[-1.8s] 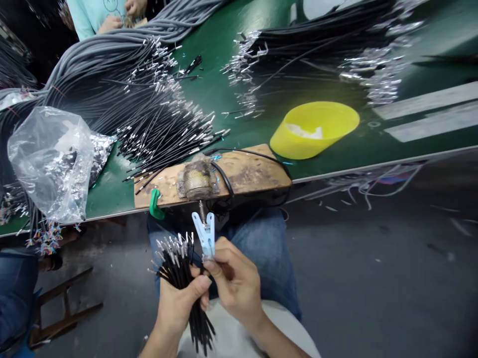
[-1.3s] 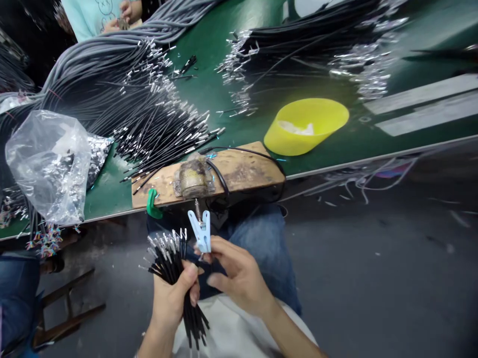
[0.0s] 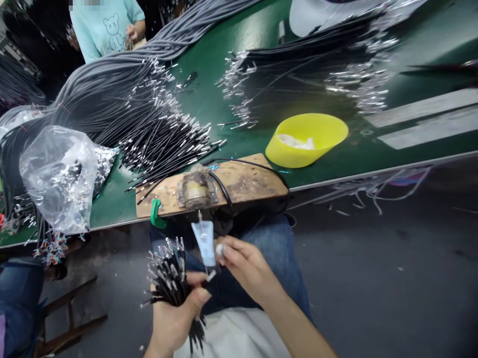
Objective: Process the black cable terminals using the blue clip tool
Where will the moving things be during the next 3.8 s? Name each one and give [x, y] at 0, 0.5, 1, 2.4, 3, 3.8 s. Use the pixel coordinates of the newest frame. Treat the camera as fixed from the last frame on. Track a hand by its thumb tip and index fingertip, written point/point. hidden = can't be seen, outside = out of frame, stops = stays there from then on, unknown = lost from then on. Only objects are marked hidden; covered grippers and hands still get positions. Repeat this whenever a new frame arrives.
bundle of black cables with silver tips: [176, 289] [188, 300] [186, 298] hidden [178, 290] [186, 296]
left hand: [203, 285]/[201, 275] [215, 294]/[207, 303] [206, 290]/[201, 293] unknown
right hand: [224, 245]/[221, 260] [207, 271]/[210, 291] [206, 269]/[208, 291] [204, 223]/[195, 232] [225, 239]/[236, 261] [205, 267]/[208, 284]

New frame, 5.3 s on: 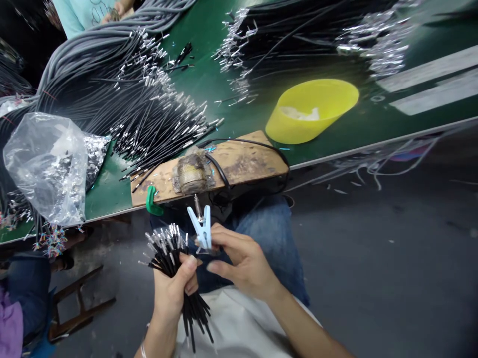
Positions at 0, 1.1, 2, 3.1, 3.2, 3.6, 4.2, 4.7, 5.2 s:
bundle of black cables with silver tips: [176, 271] [175, 272] [182, 278] [173, 276] [171, 273] [175, 270] [181, 280] stops
left hand: [192, 259]/[192, 267] [203, 266]/[199, 266] [190, 262]/[198, 274] [205, 270]/[200, 270] [202, 266]/[199, 265] [203, 262]/[201, 265] [205, 264]/[206, 272] [193, 268]/[198, 279] [208, 269]/[203, 283]
right hand: [201, 252]/[201, 256] [216, 210]/[200, 222] [196, 249]/[193, 255] [206, 208]/[194, 223] [202, 204]/[186, 219] [213, 199]/[192, 216] [194, 256]/[196, 269] [200, 252]/[195, 261] [206, 254]/[207, 267]

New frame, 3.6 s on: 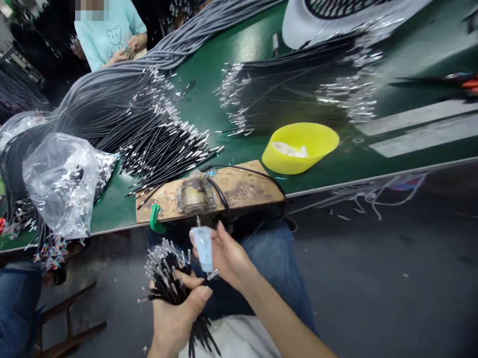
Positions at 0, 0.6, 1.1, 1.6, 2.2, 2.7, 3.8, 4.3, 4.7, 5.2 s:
bundle of black cables with silver tips: [176, 291] [182, 302] [183, 304] [184, 303] [177, 300] [180, 296] [169, 290] [172, 292] [180, 294] [185, 296]
left hand: [204, 285]/[202, 288] [207, 287]/[208, 296] [195, 290]/[199, 303] [209, 293]/[204, 308] [197, 283]/[200, 297] [195, 281]/[198, 293] [201, 279]/[201, 281] [185, 269]/[182, 255] [186, 271]/[189, 273] [185, 264]/[192, 267]
right hand: [215, 222]/[195, 236] [196, 277]/[198, 292] [202, 274]/[197, 283] [208, 276]/[209, 290] [206, 270]/[204, 285] [203, 275]/[204, 285] [208, 224]/[188, 239] [204, 279]/[194, 284] [197, 301]/[198, 288] [186, 290]/[180, 286]

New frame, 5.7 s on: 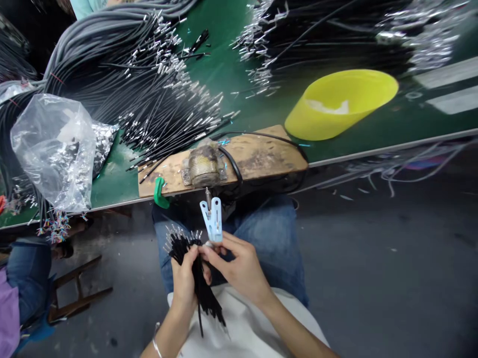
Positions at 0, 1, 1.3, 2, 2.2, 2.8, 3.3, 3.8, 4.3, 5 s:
bundle of black cables with silver tips: [193, 268] [192, 266] [183, 263] [187, 268] [187, 268] [180, 268] [177, 260] [182, 267] [183, 270] [185, 271]
left hand: [195, 242]/[205, 250] [195, 239]/[205, 235] [200, 247]/[203, 259] [202, 252]/[207, 268] [206, 255]/[208, 271] [212, 265]/[204, 266] [209, 252]/[203, 253] [203, 252]/[202, 238] [201, 258]/[198, 261] [209, 257]/[210, 269]
right hand: [205, 243]/[206, 256] [201, 244]/[202, 254] [206, 239]/[207, 248] [215, 241]/[203, 246] [205, 243]/[207, 256] [215, 218]/[215, 227] [214, 188]/[199, 209] [218, 246]/[227, 265] [206, 245]/[203, 259] [203, 250]/[201, 240]

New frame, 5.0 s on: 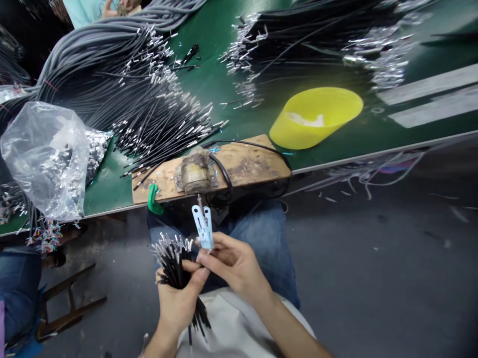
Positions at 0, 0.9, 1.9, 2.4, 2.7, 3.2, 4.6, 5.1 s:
bundle of black cables with silver tips: [179, 278] [179, 277] [176, 272] [173, 272] [164, 275] [173, 271] [182, 280] [182, 279]
left hand: [203, 264]/[204, 276] [201, 263]/[202, 282] [196, 268]/[199, 272] [201, 270]/[197, 270] [195, 267]/[191, 267] [202, 264]/[200, 267] [193, 262]/[198, 275] [203, 266]/[196, 282]
right hand: [196, 257]/[195, 247] [207, 245]/[207, 240] [202, 255]/[206, 263] [212, 238]/[206, 245] [200, 210]/[194, 228] [226, 205]/[209, 227] [204, 245]/[201, 260] [209, 251]/[208, 265]

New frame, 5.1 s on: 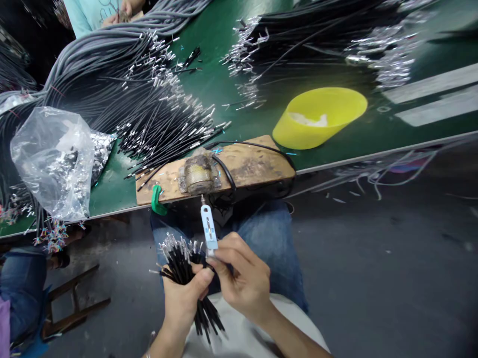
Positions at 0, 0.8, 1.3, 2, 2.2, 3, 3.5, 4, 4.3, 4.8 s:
bundle of black cables with silver tips: [187, 279] [176, 268] [179, 278] [168, 276] [167, 268] [180, 275] [184, 277] [185, 278] [187, 280] [182, 273]
left hand: [208, 266]/[201, 283] [202, 258]/[201, 260] [207, 273]/[204, 275] [197, 270]/[195, 268] [196, 261]/[196, 261] [200, 258]/[197, 247] [205, 264]/[203, 268] [200, 263]/[207, 276] [212, 266]/[210, 283] [211, 269]/[209, 271]
right hand: [214, 251]/[212, 265] [205, 208]/[196, 225] [223, 235]/[220, 247] [209, 212]/[211, 232] [199, 209]/[197, 228] [216, 247]/[219, 257] [201, 251]/[203, 268] [208, 249]/[198, 254] [201, 254]/[206, 267] [216, 261]/[213, 263]

